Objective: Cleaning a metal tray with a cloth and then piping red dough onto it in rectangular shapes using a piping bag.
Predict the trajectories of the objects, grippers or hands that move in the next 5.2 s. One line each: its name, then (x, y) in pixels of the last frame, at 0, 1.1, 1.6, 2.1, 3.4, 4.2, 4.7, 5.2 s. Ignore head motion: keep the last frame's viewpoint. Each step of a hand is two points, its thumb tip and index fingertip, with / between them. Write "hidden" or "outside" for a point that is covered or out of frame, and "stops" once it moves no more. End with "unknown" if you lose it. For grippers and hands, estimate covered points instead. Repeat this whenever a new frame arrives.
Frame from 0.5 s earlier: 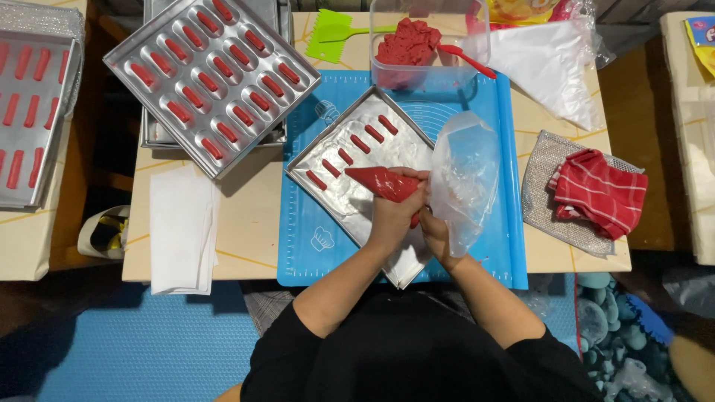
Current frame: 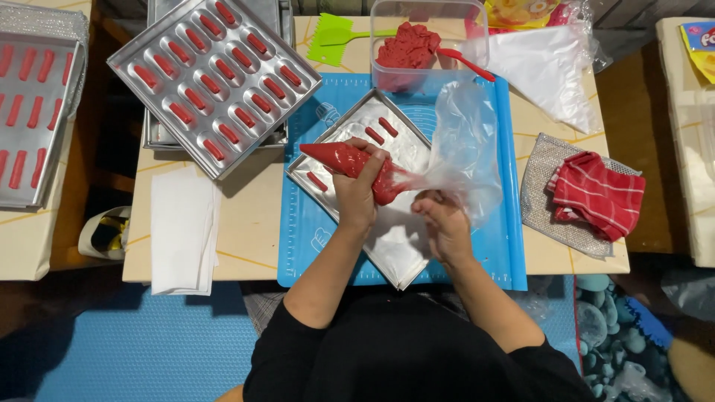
clear piping bag with red dough: (389, 179) (389, 177) (387, 189) (385, 191) (392, 209) (367, 197) (389, 210) (380, 210)
left hand: (384, 153)/(361, 142) (410, 179)/(379, 162) (367, 160)/(364, 146) (411, 188)/(393, 168) (385, 173)/(367, 164) (351, 163)/(337, 166) (377, 190)/(366, 173) (376, 186)/(361, 175)
right hand: (423, 199)/(436, 191) (431, 184)/(422, 197) (397, 211)/(416, 169) (392, 201)/(398, 192) (393, 209)/(406, 215) (407, 202)/(403, 210) (447, 194)/(432, 212) (376, 228)/(390, 221)

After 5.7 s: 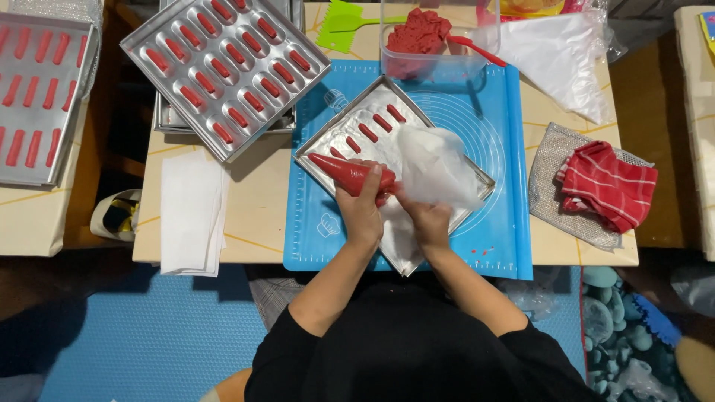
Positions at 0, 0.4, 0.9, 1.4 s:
left hand: (380, 164)/(359, 161) (392, 171)/(373, 167) (343, 149)/(331, 150) (336, 156)/(326, 157)
right hand: (395, 189)/(407, 199) (397, 195)/(396, 195) (421, 201)/(425, 195) (402, 210)/(408, 202)

